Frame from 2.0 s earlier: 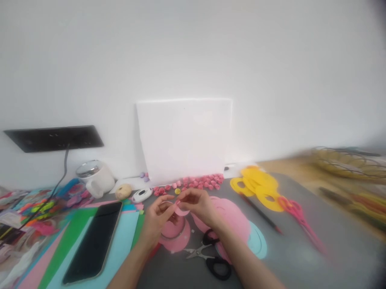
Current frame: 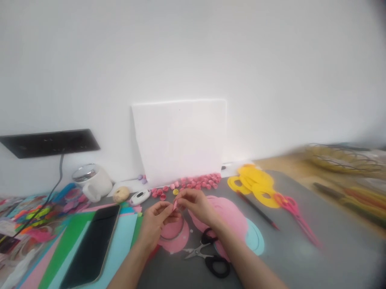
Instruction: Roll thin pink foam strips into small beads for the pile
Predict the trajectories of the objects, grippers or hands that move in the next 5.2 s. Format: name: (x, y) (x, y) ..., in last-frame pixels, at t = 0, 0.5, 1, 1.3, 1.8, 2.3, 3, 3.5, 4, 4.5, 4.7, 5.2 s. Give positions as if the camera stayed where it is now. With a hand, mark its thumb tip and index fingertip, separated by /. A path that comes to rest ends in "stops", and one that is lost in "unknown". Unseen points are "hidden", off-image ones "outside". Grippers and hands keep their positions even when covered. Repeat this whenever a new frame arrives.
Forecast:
right hand: (178, 201)/(177, 204) (178, 203)/(177, 204) (176, 205)/(175, 198) (177, 205)/(175, 201) (176, 207)/(174, 206) (180, 208)/(173, 204) (176, 207)/(174, 199) (176, 205)/(173, 204) (176, 204)/(173, 203) (174, 209)/(175, 202) (175, 208)/(175, 203) (176, 205)/(175, 203)

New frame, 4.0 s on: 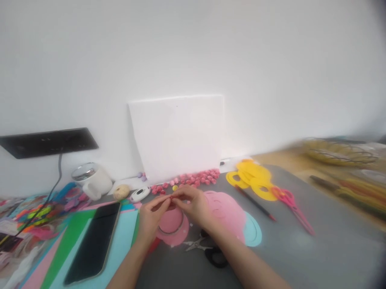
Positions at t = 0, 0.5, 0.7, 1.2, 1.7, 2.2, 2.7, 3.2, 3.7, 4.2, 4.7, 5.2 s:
pink foam spiral strip: (171, 200) (173, 201) (173, 202) (174, 200) (175, 199) (167, 197) (168, 199) (160, 194) (156, 194) (158, 196) (158, 196) (165, 196)
black-handled scissors: (205, 246) (205, 246) (205, 246) (205, 246) (205, 246) (205, 246) (205, 246) (205, 246) (204, 249) (186, 222) (184, 222) (196, 225)
thin roll of tape: (171, 220) (171, 220) (171, 220) (171, 220) (171, 220) (171, 220) (170, 212) (165, 206) (164, 206) (166, 207) (165, 207) (168, 231)
left hand: (171, 200)/(171, 197) (173, 202)/(174, 199) (173, 203)/(174, 200) (173, 203)/(175, 202) (176, 204)/(174, 197) (166, 198)/(166, 195) (170, 202)/(170, 198) (160, 195)/(159, 191) (158, 195)/(157, 191) (158, 197)/(157, 192) (158, 198)/(157, 192) (167, 198)/(166, 193)
right hand: (175, 200)/(172, 199) (173, 205)/(174, 198) (174, 204)/(174, 199) (175, 201)/(174, 199) (175, 199)/(174, 197) (176, 209)/(172, 206) (174, 214)/(171, 211) (204, 225)/(194, 226) (215, 254)/(199, 243) (187, 234)/(181, 214) (188, 232)/(178, 219) (203, 227)/(191, 212)

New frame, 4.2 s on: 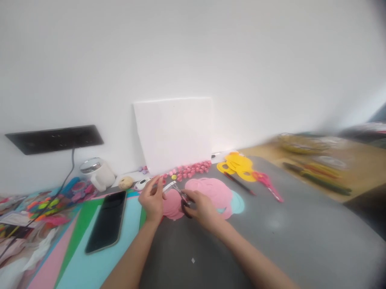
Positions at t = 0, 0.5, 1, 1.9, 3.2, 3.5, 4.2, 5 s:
pink foam spiral strip: (162, 179) (161, 179) (167, 180) (173, 182) (167, 179) (162, 179) (174, 185) (171, 185)
black-handled scissors: (185, 200) (183, 200) (193, 201) (192, 204) (185, 206) (198, 202) (210, 192) (217, 193)
thin roll of tape: (169, 186) (168, 186) (171, 205) stops
left hand: (162, 179)/(161, 177) (162, 180)/(160, 177) (169, 181)/(168, 178) (175, 183)/(175, 179) (169, 179)/(169, 177) (164, 178)/(162, 176) (176, 183)/(177, 184) (172, 183)/(172, 183)
right hand: (186, 208)/(181, 194) (187, 207)/(178, 198) (199, 202)/(189, 192) (201, 212)/(190, 206) (184, 199)/(182, 209) (192, 206)/(190, 197) (211, 198)/(207, 197) (184, 241)/(179, 235)

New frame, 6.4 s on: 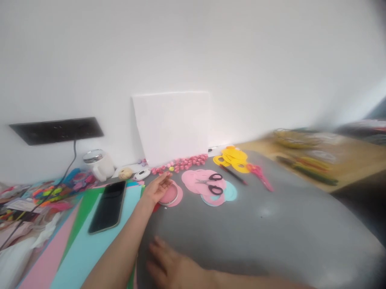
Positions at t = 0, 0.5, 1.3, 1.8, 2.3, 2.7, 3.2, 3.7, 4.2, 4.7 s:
left hand: (167, 174)/(166, 174) (164, 173)/(165, 172) (161, 173)/(161, 171) (163, 174)/(162, 170) (167, 176)/(165, 171) (168, 177)/(170, 176) (170, 179)/(172, 178) (171, 178)/(173, 178) (168, 176)/(169, 175) (170, 176)/(170, 175)
right hand: outside (179, 181)/(178, 181) (168, 175)/(164, 178) (169, 166)/(169, 167) (169, 170)/(170, 169) (172, 174)/(171, 177) (174, 174)/(173, 176) (175, 175)/(174, 177) (172, 169)/(174, 170) (172, 170)/(173, 171)

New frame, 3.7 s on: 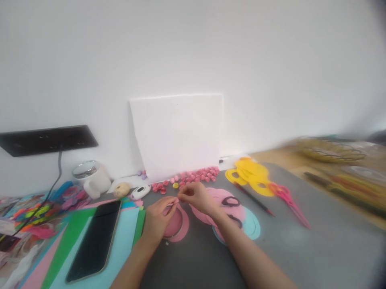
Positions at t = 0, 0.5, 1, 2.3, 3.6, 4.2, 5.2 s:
pink foam spiral strip: (177, 201) (174, 195) (175, 196) (177, 200) (176, 199) (168, 191) (170, 195)
left hand: (176, 203)/(179, 202) (173, 199)/(174, 197) (175, 200)/(174, 197) (176, 204)/(177, 203) (176, 205)/(176, 201) (167, 196)/(165, 191) (171, 197)/(167, 192)
right hand: (181, 197)/(179, 200) (178, 193)/(180, 192) (177, 193)/(178, 193) (179, 198)/(178, 202) (180, 194)/(181, 200) (176, 193)/(178, 194) (175, 195)/(170, 195)

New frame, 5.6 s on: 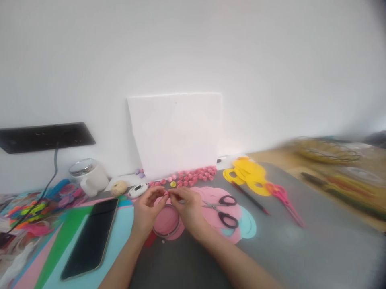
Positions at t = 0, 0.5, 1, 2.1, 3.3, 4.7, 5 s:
pink foam spiral strip: (167, 194) (167, 195) (166, 195) (167, 197) (168, 195) (200, 181) (204, 178)
right hand: (173, 195)/(166, 195) (168, 201)/(165, 195) (171, 198)/(165, 194) (171, 201)/(165, 185) (172, 199)/(167, 183) (202, 184)/(201, 183) (207, 183)/(205, 185)

